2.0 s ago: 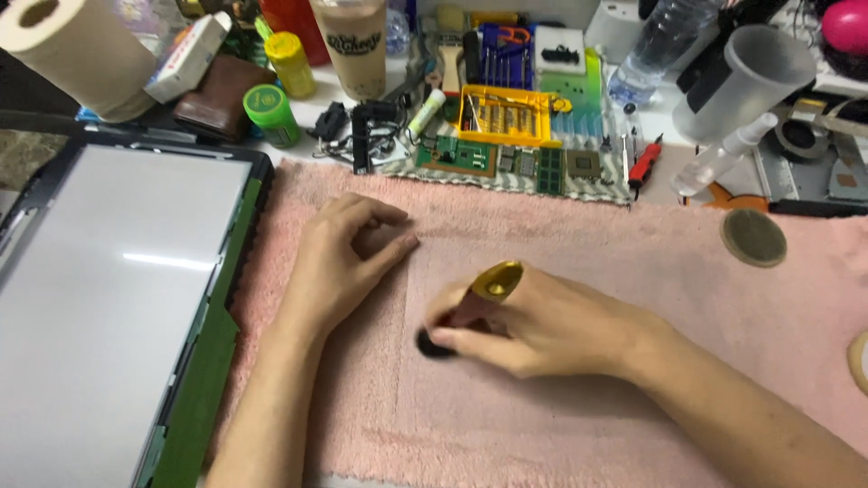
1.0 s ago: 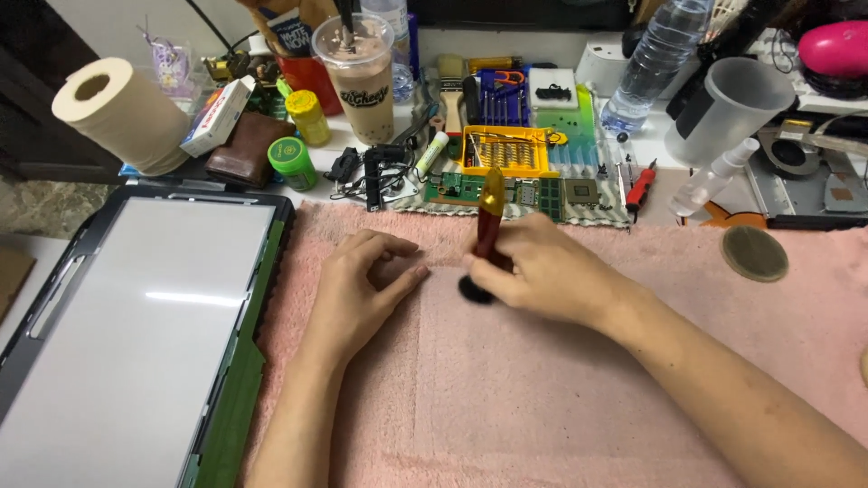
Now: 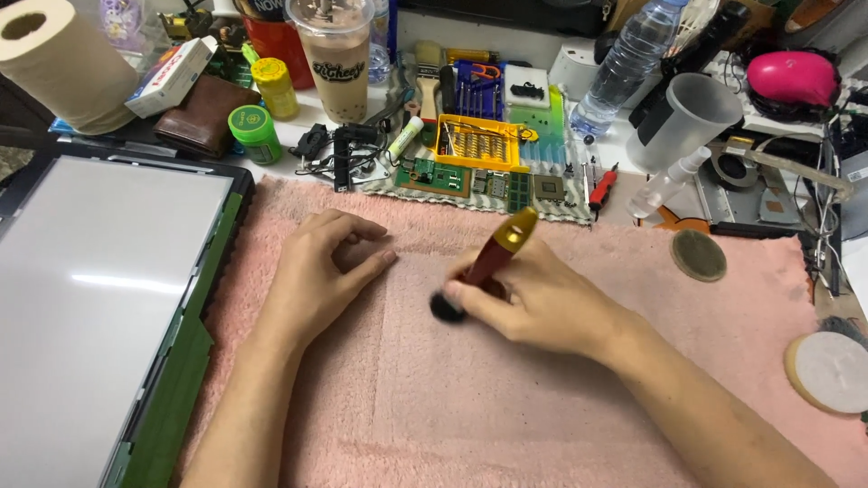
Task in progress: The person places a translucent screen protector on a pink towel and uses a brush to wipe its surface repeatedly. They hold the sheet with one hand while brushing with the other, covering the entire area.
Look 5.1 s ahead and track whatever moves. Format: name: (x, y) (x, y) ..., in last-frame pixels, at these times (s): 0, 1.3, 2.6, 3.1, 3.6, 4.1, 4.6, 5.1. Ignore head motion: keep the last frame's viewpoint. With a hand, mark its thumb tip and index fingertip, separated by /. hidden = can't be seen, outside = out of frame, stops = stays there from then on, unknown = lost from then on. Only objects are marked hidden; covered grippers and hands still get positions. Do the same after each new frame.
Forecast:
red and gold brush with black bristles: (486, 264) (479, 343) (527, 389) (536, 372) (529, 327) (535, 296) (521, 269) (529, 224)
left hand: (389, 258)/(387, 234) (395, 256)/(383, 241) (395, 256)/(386, 241) (394, 256)/(385, 241) (395, 257)/(384, 241) (395, 255)/(384, 243) (361, 224)/(381, 213) (384, 241)/(386, 226)
right hand: (454, 285)/(441, 291) (446, 363)/(437, 354) (489, 411)/(494, 419) (490, 389)/(478, 383) (489, 349)/(477, 337) (494, 325)/(486, 331) (484, 292)/(467, 287) (496, 256)/(484, 255)

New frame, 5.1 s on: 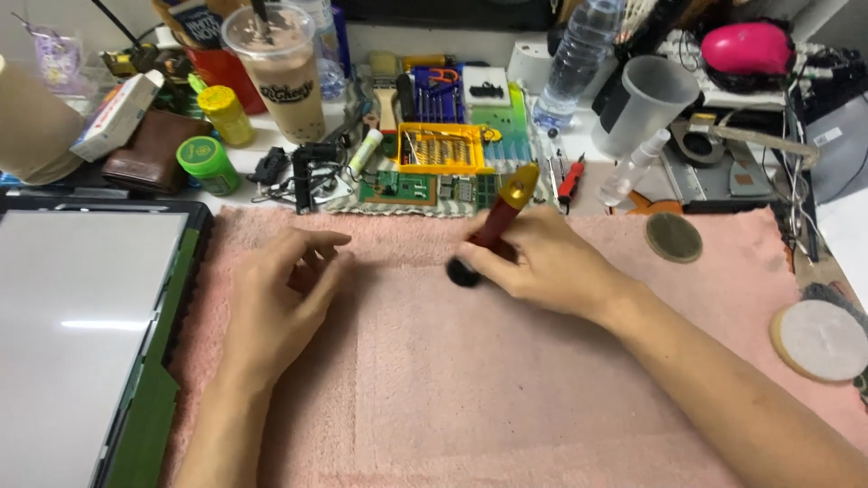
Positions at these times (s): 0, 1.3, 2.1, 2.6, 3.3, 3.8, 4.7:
red and gold brush with black bristles: (494, 225) (566, 263) (579, 304) (588, 367) (597, 396) (585, 410) (582, 311)
left hand: (348, 259)/(349, 244) (383, 262)/(381, 261) (366, 267)/(369, 254) (365, 276)/(362, 255) (371, 277)/(362, 253) (370, 279)/(374, 253) (374, 275)/(380, 256)
right hand: (464, 261)/(453, 262) (521, 296)/(513, 297) (529, 336)/(521, 347) (531, 377)/(518, 370) (541, 415)/(555, 424) (552, 415)/(562, 439) (553, 333)/(561, 352)

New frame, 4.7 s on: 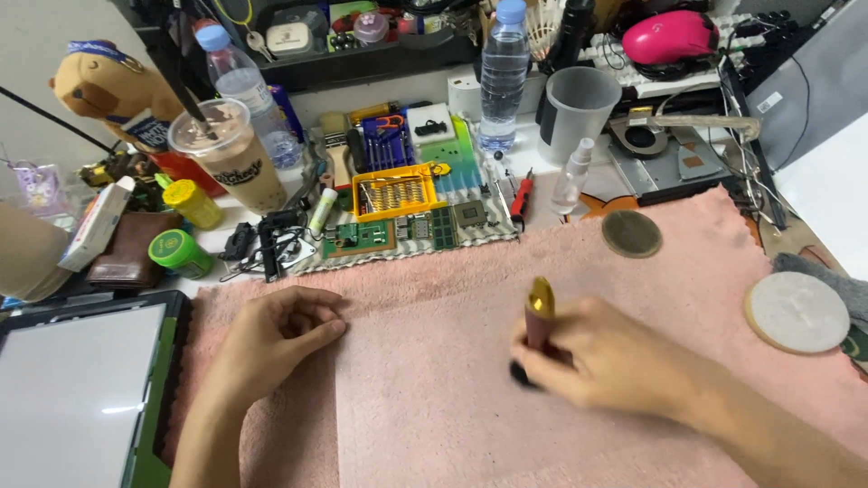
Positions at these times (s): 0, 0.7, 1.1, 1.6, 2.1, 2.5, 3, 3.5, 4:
red and gold brush with black bristles: (536, 332) (527, 275) (559, 255) (574, 289) (592, 343) (604, 362) (644, 402) (641, 364) (615, 291)
left hand: (344, 328)/(348, 308) (342, 329)/(347, 311) (342, 328)/(347, 310) (339, 329)/(344, 307) (340, 332)/(343, 310) (339, 332)/(344, 309) (327, 330)/(329, 297) (333, 332)/(338, 302) (344, 330)/(346, 303)
right hand: (510, 359)/(523, 376) (498, 297)/(501, 311) (529, 290)/(535, 305) (542, 325)/(539, 334) (552, 372)/(545, 378) (567, 391)/(569, 398) (601, 419)/(621, 431) (597, 376)/(590, 377) (579, 313)/(574, 318)

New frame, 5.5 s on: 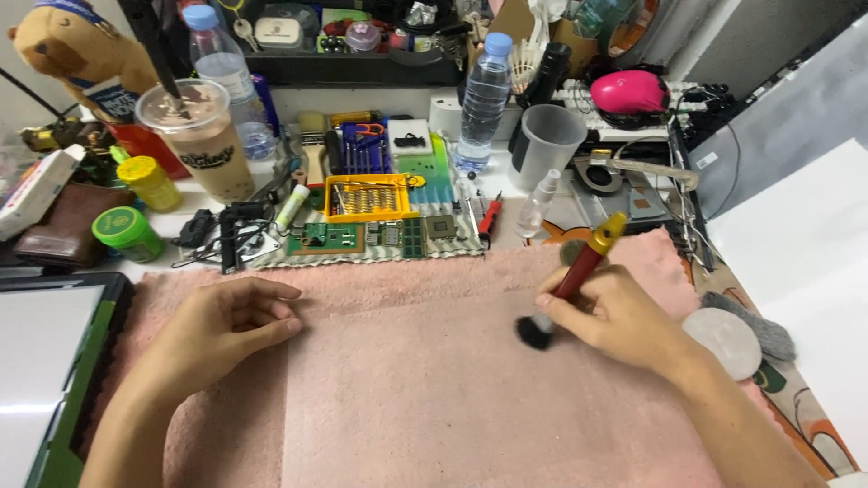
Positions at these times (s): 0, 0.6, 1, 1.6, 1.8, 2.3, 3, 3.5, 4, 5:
red and gold brush with black bristles: (574, 278) (605, 288) (613, 342) (648, 404) (699, 384) (436, 423) (418, 395) (458, 378) (683, 334) (359, 320)
left hand: (295, 329)/(302, 303) (295, 328)/(302, 303) (292, 329)/(300, 303) (291, 329)/(300, 303) (294, 330)/(301, 301) (298, 323)/(299, 293) (290, 321)/(297, 294) (290, 325)/(298, 297) (293, 325)/(301, 295) (275, 300)/(299, 288)
right hand: (540, 299)/(540, 312) (566, 317)/(561, 326) (573, 360)/(562, 362) (605, 421)/(603, 431) (623, 383)/(613, 383) (403, 439)/(401, 434) (384, 416)/(380, 411) (409, 396)/(405, 384) (616, 342)/(617, 347) (320, 342)/(323, 325)

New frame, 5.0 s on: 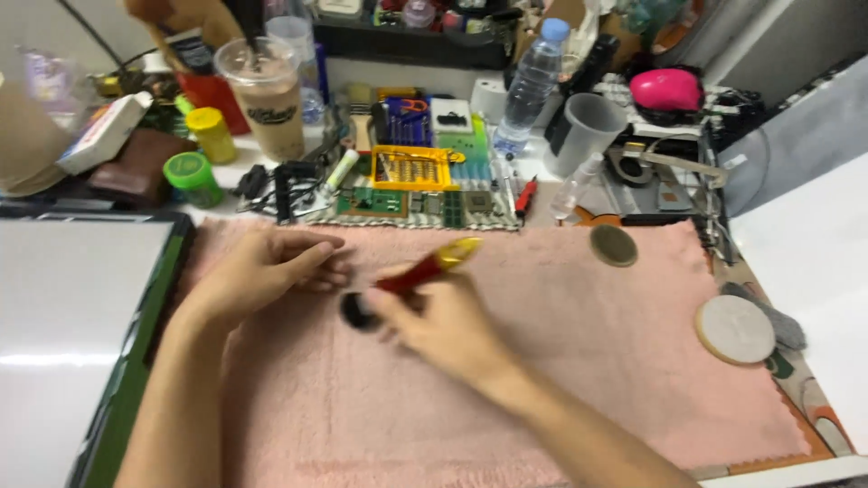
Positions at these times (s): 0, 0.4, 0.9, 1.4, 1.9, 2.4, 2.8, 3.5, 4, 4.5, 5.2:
red and gold brush with black bristles: (410, 279) (677, 252) (443, 244) (643, 224) (376, 234) (359, 241) (388, 242) (407, 259) (429, 252) (449, 250) (486, 242)
left hand: (331, 255)/(349, 248) (335, 248)/(352, 251) (331, 258)/(349, 250) (338, 260)/(351, 251) (334, 245)/(349, 248) (333, 241)/(346, 245) (333, 245)/(346, 247) (335, 249)/(349, 248) (335, 251)/(349, 248) (338, 263)/(347, 248) (344, 287)/(344, 257)
right hand: (377, 294)/(374, 282) (622, 260)/(629, 280) (408, 256)/(408, 267) (581, 233)/(572, 229) (356, 258)/(350, 245) (336, 263)/(357, 277) (368, 264)/(393, 283) (389, 269)/(402, 292) (412, 271)/(409, 280) (428, 268)/(419, 271) (468, 271)/(456, 265)

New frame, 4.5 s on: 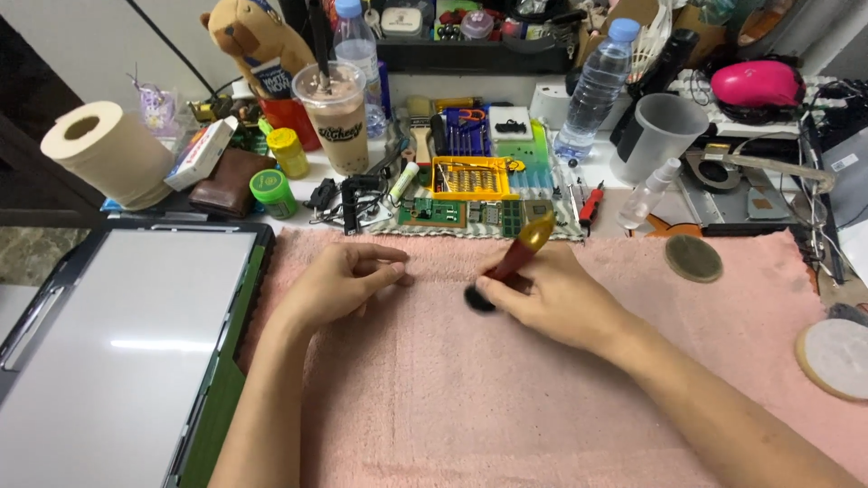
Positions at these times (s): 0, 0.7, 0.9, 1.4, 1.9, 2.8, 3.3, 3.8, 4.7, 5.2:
red and gold brush with black bristles: (510, 264) (549, 258) (564, 258) (560, 281) (580, 253) (629, 256) (685, 247) (700, 282) (694, 311) (654, 280)
left hand: (400, 274)/(408, 260) (405, 298)/(405, 269) (406, 301)/(405, 272) (405, 293)/(404, 271) (401, 297)/(402, 265) (388, 296)/(393, 261) (396, 292)/(403, 262) (392, 286)/(404, 262) (397, 288)/(409, 265) (404, 286)/(416, 266)
right hand: (488, 282)/(479, 285) (530, 287)/(517, 280) (541, 298)/(523, 295) (552, 308)/(535, 307) (566, 290)/(561, 295) (607, 296)/(590, 293) (651, 289)/(634, 285) (676, 310)/(652, 308) (671, 336)/(644, 333) (634, 311)/(612, 308)

